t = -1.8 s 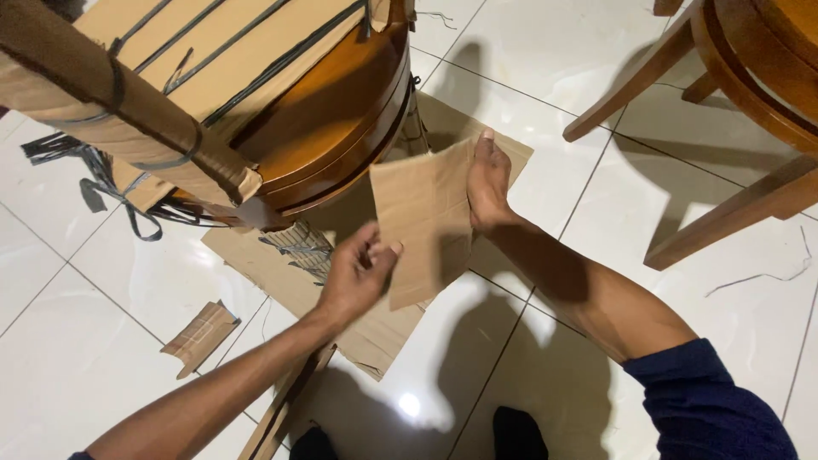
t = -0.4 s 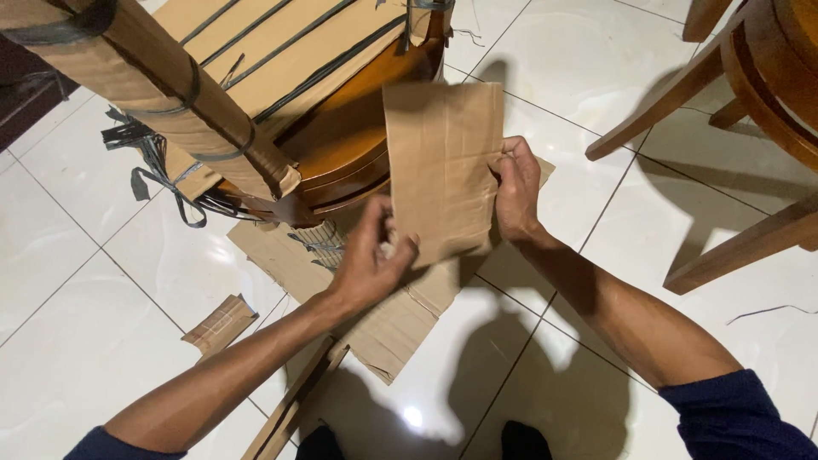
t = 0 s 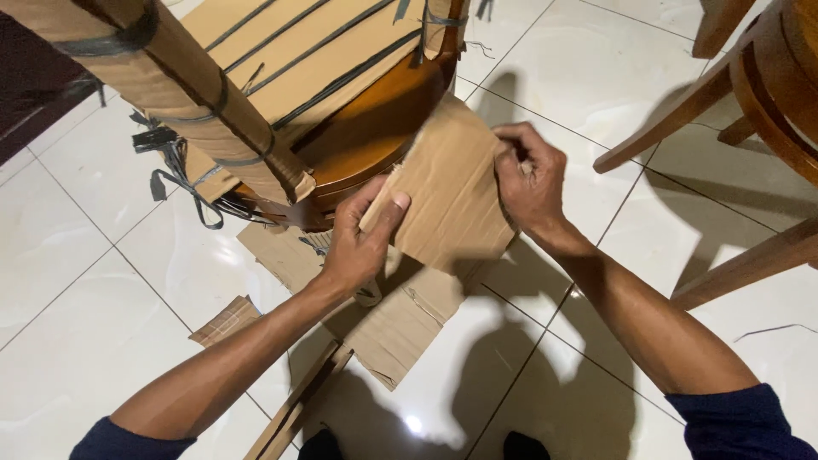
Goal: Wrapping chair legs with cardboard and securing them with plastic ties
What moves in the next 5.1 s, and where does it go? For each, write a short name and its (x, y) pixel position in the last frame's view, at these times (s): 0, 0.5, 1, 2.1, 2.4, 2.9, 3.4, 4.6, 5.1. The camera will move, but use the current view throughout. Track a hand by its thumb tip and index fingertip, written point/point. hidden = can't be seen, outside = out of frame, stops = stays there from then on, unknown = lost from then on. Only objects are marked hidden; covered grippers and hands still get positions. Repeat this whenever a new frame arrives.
square brown cardboard piece: (444, 189) (432, 138) (434, 200) (416, 158) (431, 159) (423, 158) (427, 152) (402, 138) (405, 128)
left hand: (409, 198)/(415, 183) (375, 185)/(356, 157) (430, 274)/(430, 183) (432, 245)/(406, 169) (358, 152)/(363, 122) (359, 81)/(341, 69) (349, 69)/(342, 88) (377, 99)/(363, 98) (426, 192)/(394, 122)
right hand: (500, 150)/(492, 132) (499, 134)/(491, 117) (470, 149)/(472, 124) (488, 129)/(491, 140) (492, 117)/(496, 118) (490, 110)/(483, 112) (497, 106)/(491, 105) (468, 114)/(466, 77) (477, 111)/(463, 105)

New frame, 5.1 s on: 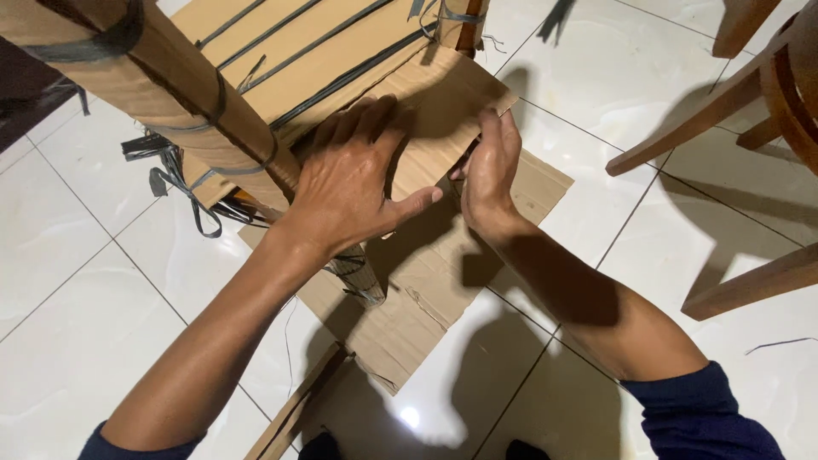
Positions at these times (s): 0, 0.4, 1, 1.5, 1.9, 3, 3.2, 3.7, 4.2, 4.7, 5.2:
square brown cardboard piece: (415, 125) (410, 125) (410, 123) (408, 124) (408, 121) (409, 120) (414, 116) (412, 115) (347, 149) (401, 131) (380, 135)
left hand: (436, 193)/(404, 120) (409, 185)/(398, 127) (404, 181)/(393, 128) (406, 170)/(387, 131) (407, 176)/(391, 125) (418, 164)/(405, 136) (412, 170)/(398, 134) (404, 167)/(390, 132) (454, 113)/(422, 97) (387, 178)/(403, 127) (323, 194)/(355, 146)
right hand: (490, 109)/(475, 102) (479, 117)/(465, 110) (478, 115)/(458, 134) (471, 115)/(458, 118) (490, 117)/(462, 134) (474, 126)/(466, 136) (477, 118)/(476, 125) (478, 102)/(427, 99) (471, 105)/(413, 111) (468, 102)/(414, 100) (471, 104)/(425, 99)

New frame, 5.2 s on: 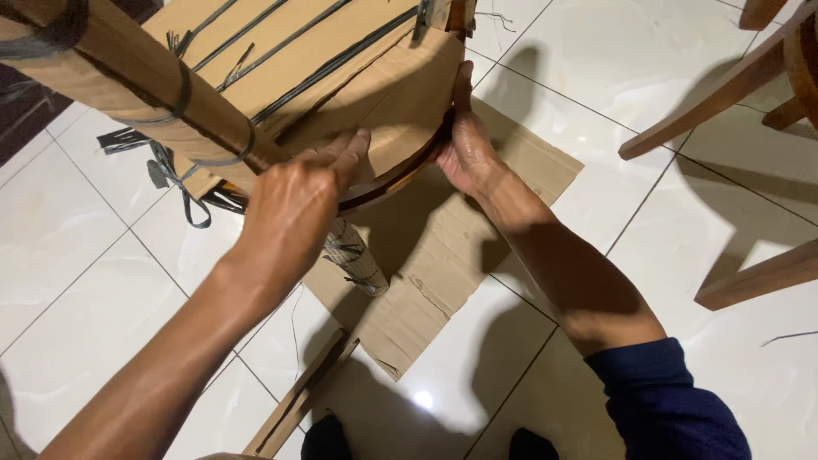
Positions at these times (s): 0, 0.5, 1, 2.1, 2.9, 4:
square brown cardboard piece: (377, 112) (377, 110) (380, 116) (401, 98) (383, 107) (373, 100)
left hand: (319, 176)/(351, 125) (324, 180)/(350, 139) (322, 183)/(336, 153) (408, 160)/(409, 102) (396, 205)/(396, 138) (434, 299)/(421, 293)
right hand: (471, 77)/(425, 75) (470, 77)/(422, 80) (467, 75)/(419, 81) (463, 62)/(420, 92) (500, 87)/(439, 103) (531, 186)/(534, 195)

